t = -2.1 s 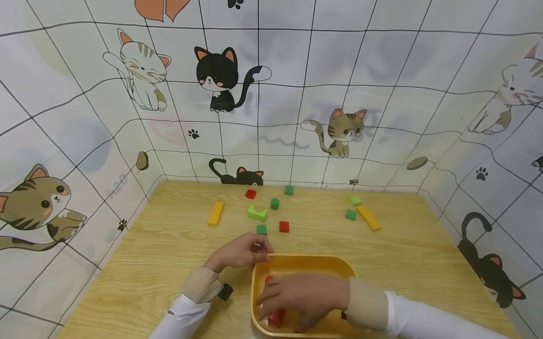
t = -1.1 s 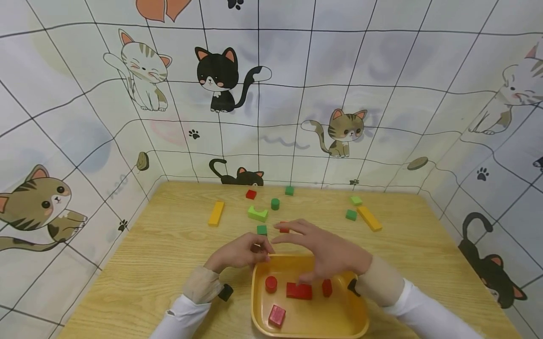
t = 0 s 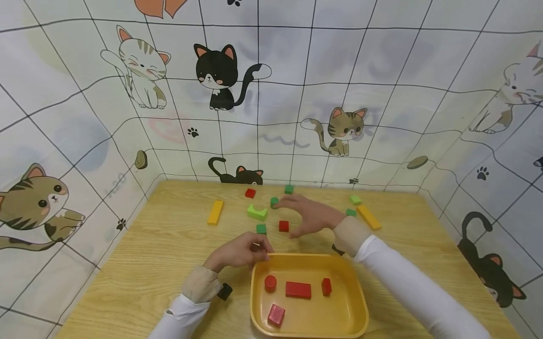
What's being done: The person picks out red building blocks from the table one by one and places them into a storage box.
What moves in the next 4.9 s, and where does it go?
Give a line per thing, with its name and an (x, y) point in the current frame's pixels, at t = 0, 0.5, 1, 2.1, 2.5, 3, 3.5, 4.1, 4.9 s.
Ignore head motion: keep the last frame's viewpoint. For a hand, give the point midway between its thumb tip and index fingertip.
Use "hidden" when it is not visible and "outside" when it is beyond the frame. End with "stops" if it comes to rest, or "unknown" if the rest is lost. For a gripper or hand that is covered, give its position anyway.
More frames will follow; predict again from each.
red square block: (283, 226) (283, 226) (284, 225) (293, 223) (294, 222) (291, 234) (294, 256) (299, 282) (305, 317)
right hand: (285, 221) (284, 228) (286, 232) (295, 228) (296, 229) (293, 242) (296, 265) (299, 291) (307, 327)

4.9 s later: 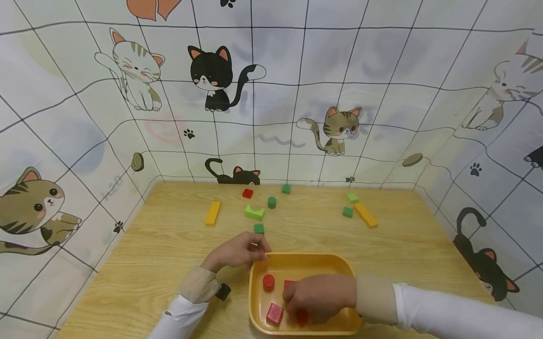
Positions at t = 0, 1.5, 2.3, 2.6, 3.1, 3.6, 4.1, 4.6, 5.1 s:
left hand: (271, 257) (271, 257) (272, 258) (272, 258) (272, 258) (272, 258) (272, 257) (270, 231) (260, 205)
right hand: (305, 325) (303, 299) (321, 251) (331, 246) (341, 255) (344, 261) stops

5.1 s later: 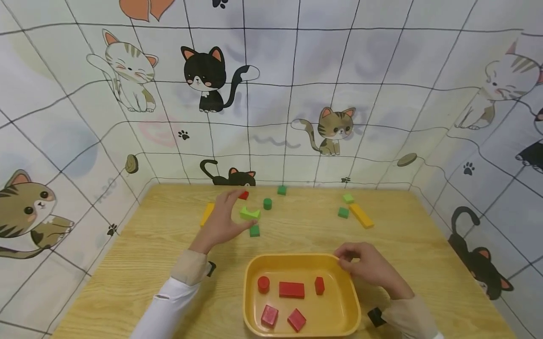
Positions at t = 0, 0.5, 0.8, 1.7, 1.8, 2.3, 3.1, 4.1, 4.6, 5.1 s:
red square block: (243, 195) (243, 195) (243, 195) (245, 194) (245, 194) (246, 194) (248, 195) (264, 210) (281, 222) (300, 241)
left hand: (254, 206) (251, 192) (251, 187) (252, 195) (250, 197) (250, 198) (252, 196) (271, 215) (287, 227) (305, 247)

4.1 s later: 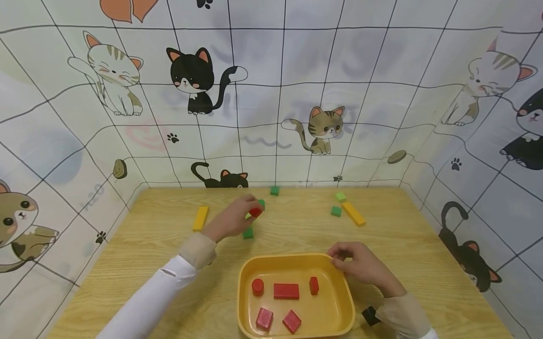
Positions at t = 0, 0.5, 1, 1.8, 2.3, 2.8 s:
red square block: (255, 212) (272, 223) (292, 242) (325, 292) hidden hidden
left hand: (263, 216) (280, 228) (298, 248) (329, 297) (328, 328) (328, 328)

